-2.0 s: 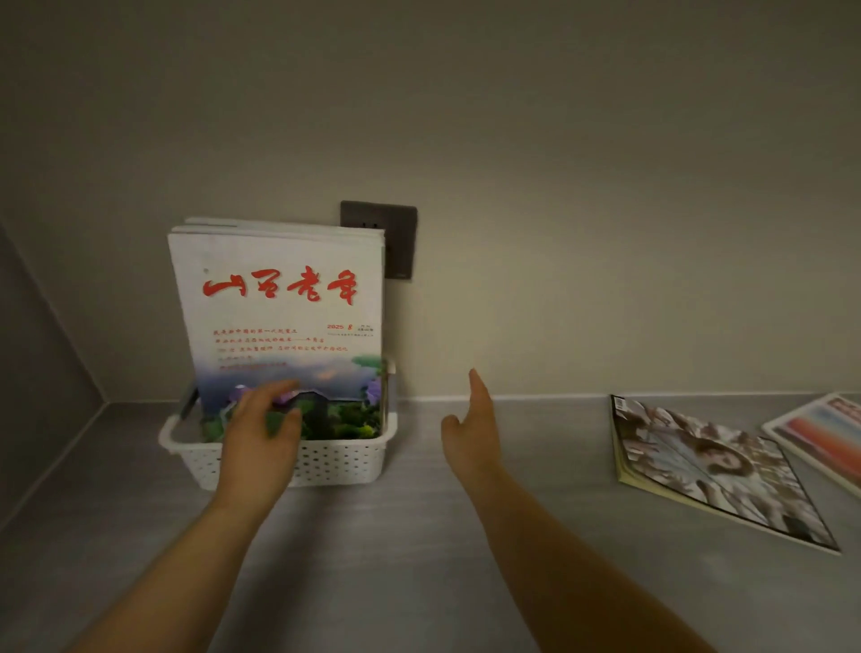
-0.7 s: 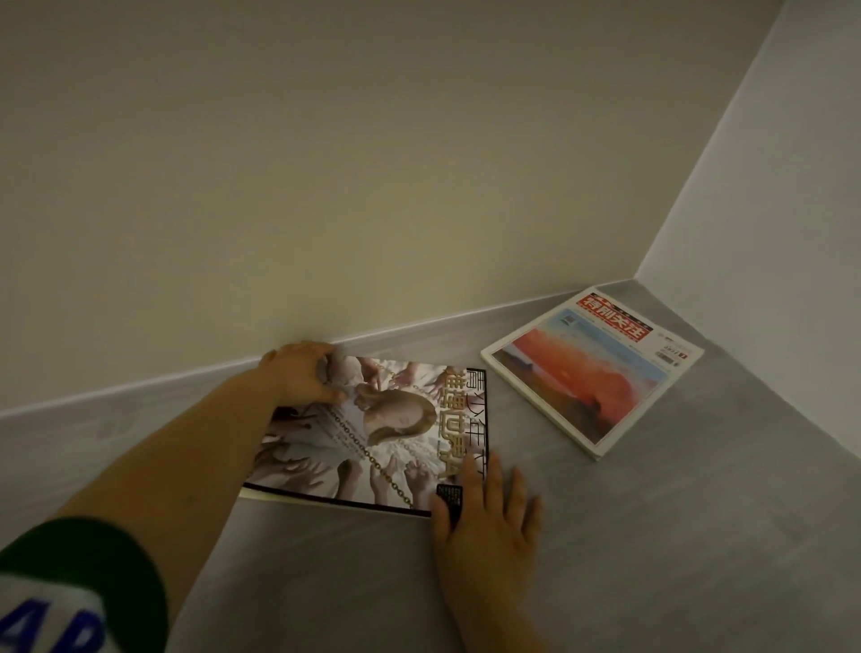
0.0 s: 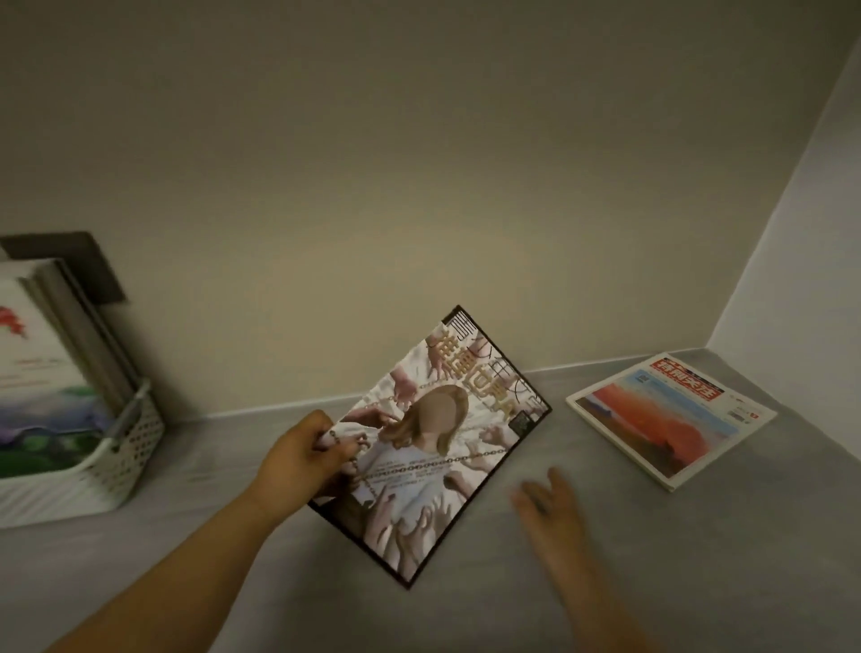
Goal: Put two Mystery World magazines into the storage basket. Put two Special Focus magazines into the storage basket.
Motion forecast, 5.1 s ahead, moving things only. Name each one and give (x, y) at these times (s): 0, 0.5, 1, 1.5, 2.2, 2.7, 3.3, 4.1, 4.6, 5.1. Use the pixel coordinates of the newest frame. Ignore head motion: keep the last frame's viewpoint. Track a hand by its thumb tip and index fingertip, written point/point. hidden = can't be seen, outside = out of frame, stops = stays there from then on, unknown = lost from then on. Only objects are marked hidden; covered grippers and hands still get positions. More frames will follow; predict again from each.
Mystery World magazines with girl on cover: (428, 444) (185, 426) outside (53, 396) (91, 395) (62, 394) stops
Special Focus magazines with sunset cover: (670, 417) (670, 417) (670, 417) (670, 417) (670, 417) (670, 417) (670, 417) (653, 423) (652, 419) (595, 391)
left hand: (351, 437)/(330, 448) (20, 452)/(41, 430) outside outside outside outside (335, 521)/(343, 522) (589, 407)/(581, 400) (583, 391)/(592, 395) (514, 409)/(515, 415)
right hand: (506, 489)/(535, 465) (204, 470)/(182, 454) outside (22, 420)/(22, 406) (23, 427)/(39, 375) (94, 441)/(104, 404) (561, 527)/(560, 498) (653, 496)/(676, 464) (652, 496)/(676, 465) (689, 447)/(655, 444)

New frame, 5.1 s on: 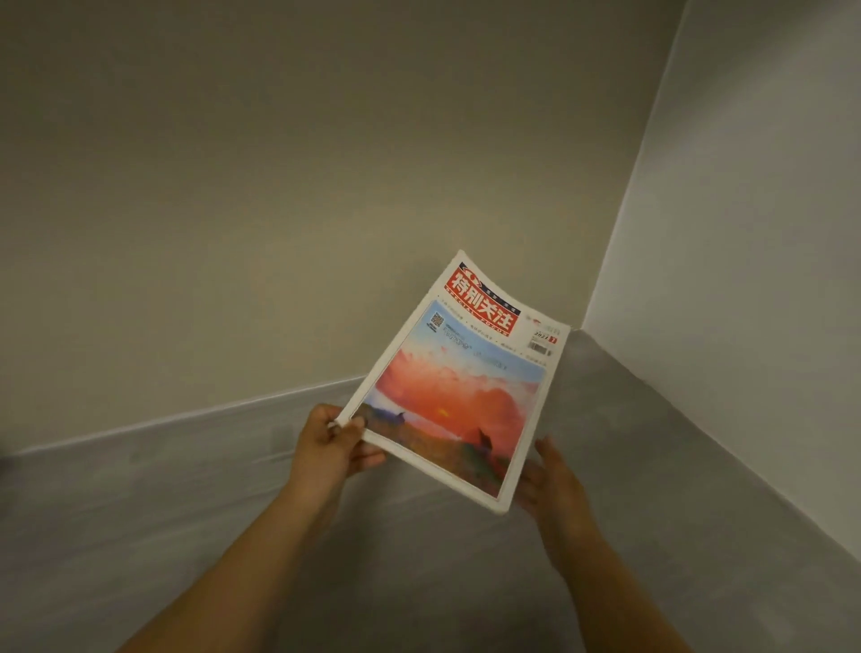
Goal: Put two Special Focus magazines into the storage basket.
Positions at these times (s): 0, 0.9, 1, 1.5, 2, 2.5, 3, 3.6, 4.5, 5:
Special Focus magazines with sunset cover: (460, 384) outside outside outside outside outside outside outside hidden hidden
left hand: (357, 415)/(351, 422) outside outside outside outside outside outside outside unknown
right hand: (533, 436)/(505, 435) outside outside outside outside outside outside outside unknown

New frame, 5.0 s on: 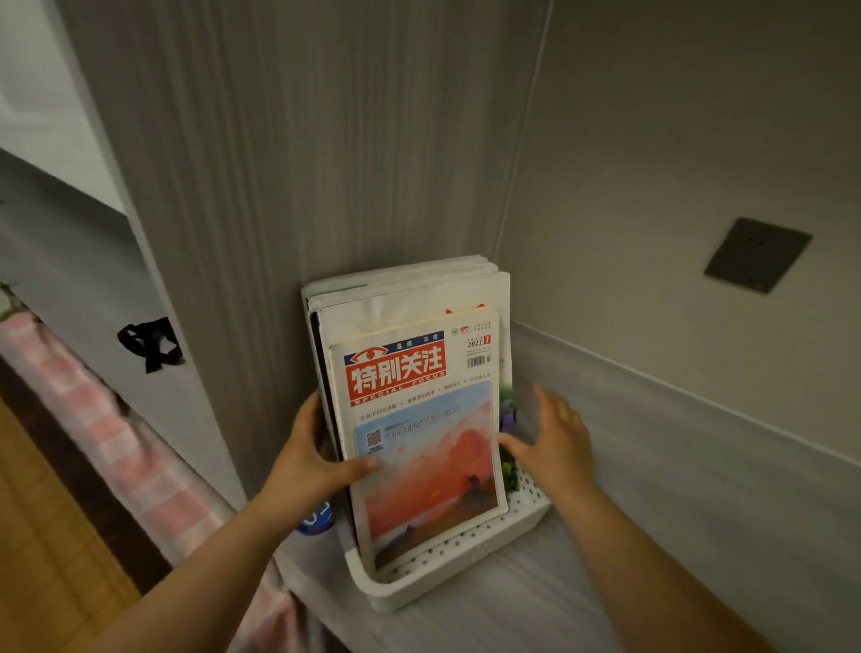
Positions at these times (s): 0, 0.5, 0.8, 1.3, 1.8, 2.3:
Special Focus magazines with sunset cover: (421, 434) (408, 436) (371, 435) (371, 433) (367, 420) (367, 419)
white perforated storage basket: (457, 545) (428, 551) (405, 544) (394, 548) (371, 519) (363, 520)
stack of large white magazines: (404, 299) (382, 310) (325, 315) (313, 322) (315, 309) (313, 307)
left hand: (377, 461)/(333, 383) (367, 427)/(330, 380) (333, 447)/(278, 404) (280, 521)/(306, 552) (278, 500)/(304, 509) (277, 493)/(295, 519)
right hand: (493, 433)/(534, 383) (469, 518)/(494, 465) (444, 503)/(456, 445) (458, 462)/(456, 442) (424, 448)/(440, 423) (421, 442)/(438, 420)

